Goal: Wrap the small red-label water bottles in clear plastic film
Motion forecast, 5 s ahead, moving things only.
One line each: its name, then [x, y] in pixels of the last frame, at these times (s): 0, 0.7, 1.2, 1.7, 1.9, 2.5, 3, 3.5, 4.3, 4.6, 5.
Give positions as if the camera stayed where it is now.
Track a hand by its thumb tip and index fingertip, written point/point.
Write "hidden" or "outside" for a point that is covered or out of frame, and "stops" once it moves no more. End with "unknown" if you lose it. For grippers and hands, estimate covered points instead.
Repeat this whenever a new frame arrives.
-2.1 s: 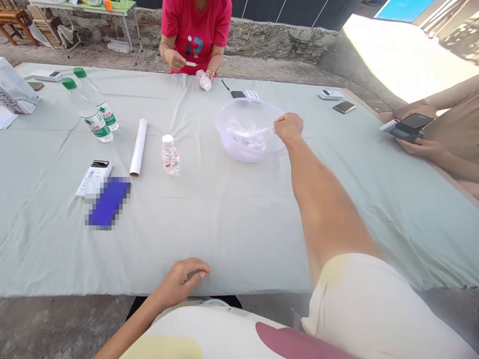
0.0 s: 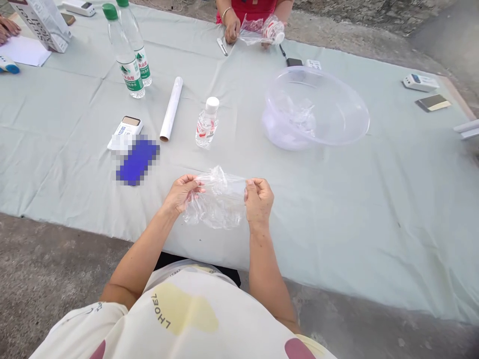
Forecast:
small red-label water bottle: [207, 124] [207, 124] [207, 124] [207, 124] [207, 124] [208, 124] [223, 159] [199, 182] stops
clear plastic film sheet: [216, 199] [233, 188] [237, 187] [232, 190] [231, 187] [230, 185] [218, 191] [218, 191] [225, 190] stops
left hand: [205, 182]/[197, 182] [201, 176]/[210, 174] [217, 186]/[220, 180] [210, 193]/[198, 166] [200, 191]/[187, 164] [209, 180]/[208, 165] [197, 177]/[201, 162] [176, 184]/[176, 177] [181, 197]/[181, 202] [192, 195]/[183, 194] [196, 196]/[186, 192]
right hand: [247, 180]/[246, 187] [257, 189]/[255, 192] [227, 182]/[218, 178] [244, 182]/[245, 171] [265, 180]/[262, 174] [201, 140]/[215, 116] [215, 157]/[215, 155] [191, 178]/[203, 185] [219, 147]/[210, 147] [196, 153]/[195, 151] [205, 151]/[207, 148]

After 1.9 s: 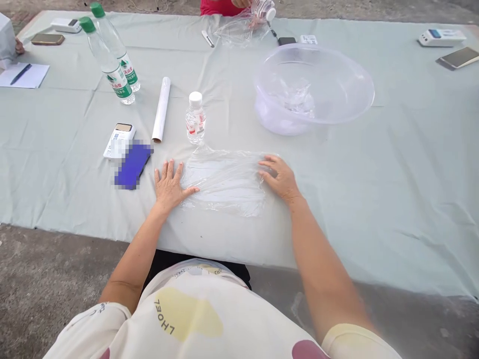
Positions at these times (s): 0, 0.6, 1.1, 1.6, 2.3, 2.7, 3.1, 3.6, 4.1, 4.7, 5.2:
small red-label water bottle: [195, 119] [195, 121] [209, 154] [192, 179] [191, 180] [192, 179] [191, 179] [210, 182] [209, 178] [214, 180] [221, 190]
clear plastic film sheet: [223, 182] [221, 180] [209, 187] [209, 187] [216, 185] [214, 183] [214, 186] [229, 195] [233, 194] [235, 201] [234, 201]
left hand: [197, 189]/[180, 164] [204, 177]/[203, 162] [191, 176]/[194, 160] [171, 184]/[171, 178] [177, 196]/[177, 201] [186, 193]/[178, 193] [191, 194]/[182, 191] [204, 203]/[200, 196] [201, 199]/[196, 191] [202, 207]/[203, 197] [221, 223]/[229, 219]
right hand: [262, 171]/[259, 164] [191, 137]/[202, 112] [201, 153]/[204, 151] [183, 176]/[197, 183] [209, 143]/[201, 144] [188, 151]/[187, 149] [196, 148]/[198, 145] [222, 157]/[213, 159] [229, 150]/[226, 148] [236, 152]/[227, 152] [234, 172]/[232, 175]

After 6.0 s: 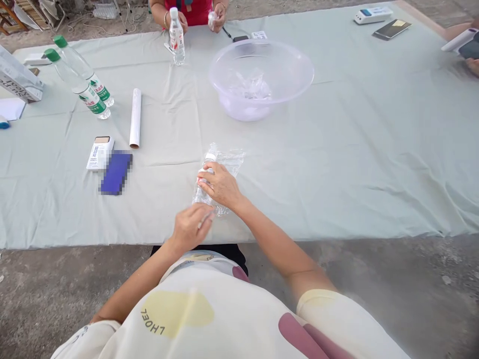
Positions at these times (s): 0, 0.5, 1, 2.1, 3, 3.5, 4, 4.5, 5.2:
small red-label water bottle: [205, 182] [230, 183] [217, 180] [188, 185] [190, 199] [193, 187] [191, 182] [192, 124] [182, 82]
clear plastic film sheet: [216, 179] [232, 182] [218, 175] [193, 175] [196, 193] [193, 185] [191, 181] [191, 121] [180, 78]
left hand: [208, 214]/[212, 212] [227, 193]/[223, 186] [214, 187]/[210, 184] [178, 191]/[185, 183] [177, 205]/[183, 191] [185, 200]/[182, 184] [172, 172]/[178, 176] [185, 164]/[199, 163] [192, 169]/[201, 169]
right hand: [200, 182]/[198, 180] [240, 193]/[236, 184] [240, 188]/[241, 175] [216, 175]/[211, 179] [226, 154]/[219, 143] [216, 159]/[218, 169] [221, 167]/[210, 165] [194, 94]/[187, 97] [164, 66]/[165, 52]

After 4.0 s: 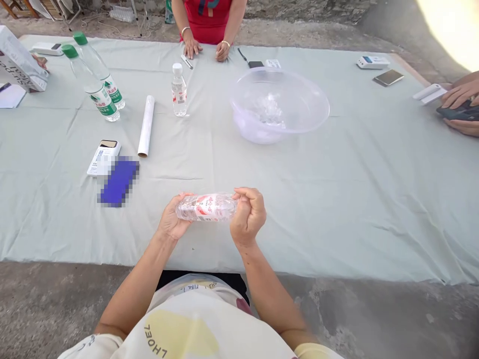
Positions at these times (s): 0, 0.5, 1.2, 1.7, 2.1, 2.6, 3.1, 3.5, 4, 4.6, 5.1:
small red-label water bottle: [207, 207] [211, 142] [206, 97] [206, 97] [206, 97] [206, 97] [206, 97] [206, 97] [206, 97] [206, 97] hidden
small red-label water bottle: [179, 91] [179, 91] [179, 91] [173, 109] [178, 173] stops
clear plastic film sheet: [209, 207] [211, 139] [205, 94] [205, 94] [205, 94] [205, 94] [205, 94] [205, 94] [205, 94] [205, 94] hidden
clear plastic film sheet: hidden hidden hidden hidden hidden hidden [268, 109] [228, 130] [216, 178] [230, 204] [232, 210]
left hand: [185, 191]/[190, 196] [197, 183]/[210, 181] [204, 189]/[213, 189] [203, 189]/[211, 188] [197, 185]/[206, 185] [197, 185]/[208, 185] [201, 187]/[210, 187] [198, 185]/[209, 183] [210, 197]/[207, 193] [199, 214]/[200, 213] [221, 227]/[221, 218]
right hand: [244, 198]/[232, 193] [219, 113]/[210, 114] [186, 77]/[188, 64] [173, 114]/[166, 108] [169, 169]/[172, 163] [240, 99]/[242, 106] [279, 94]/[275, 95] [239, 166]/[235, 164] [236, 194]/[230, 195] [270, 202]/[272, 206] [263, 194]/[256, 186]

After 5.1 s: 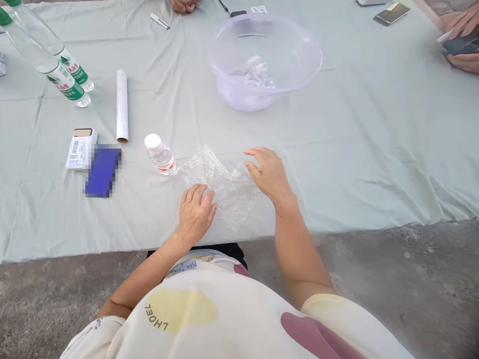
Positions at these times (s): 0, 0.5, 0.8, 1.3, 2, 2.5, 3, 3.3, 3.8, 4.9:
small red-label water bottle: [161, 156] [161, 156] [161, 156] [161, 156] [161, 156] [170, 139] [198, 195] [195, 196] [199, 194] [202, 184]
clear plastic film sheet: [221, 184] [228, 190] [224, 193] [230, 194] [218, 197] stops
left hand: [212, 204]/[212, 195] [208, 222]/[202, 188] [205, 224]/[203, 189] [192, 227]/[197, 188] [193, 225]/[194, 184] [193, 226]/[192, 182] [193, 223]/[188, 178] [181, 211]/[176, 183] [185, 213]/[184, 215] [171, 207]/[174, 209]
right hand: [251, 165]/[245, 157] [276, 163]/[272, 163] [244, 164]/[244, 160] [277, 152]/[278, 151] [260, 165]/[266, 150] [158, 153]/[169, 131] [190, 194]/[201, 188] [191, 192]/[201, 186] [190, 201]/[205, 178] [196, 188]/[211, 168]

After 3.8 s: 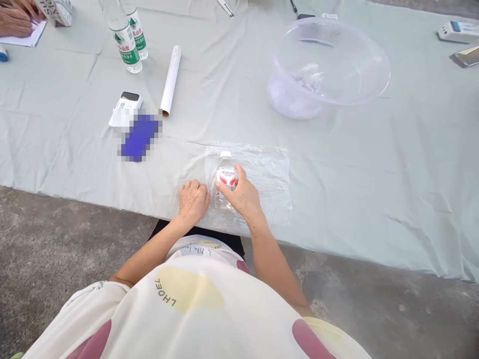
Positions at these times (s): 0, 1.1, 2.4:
small red-label water bottle: [226, 179] [233, 170] [219, 177]
clear plastic film sheet: [249, 185] [244, 185] [240, 191]
left hand: [206, 194]/[204, 196] [195, 184]/[197, 188] [204, 202]/[204, 206]
right hand: [218, 182]/[235, 166] [229, 171]/[245, 158] [227, 147]/[219, 154]

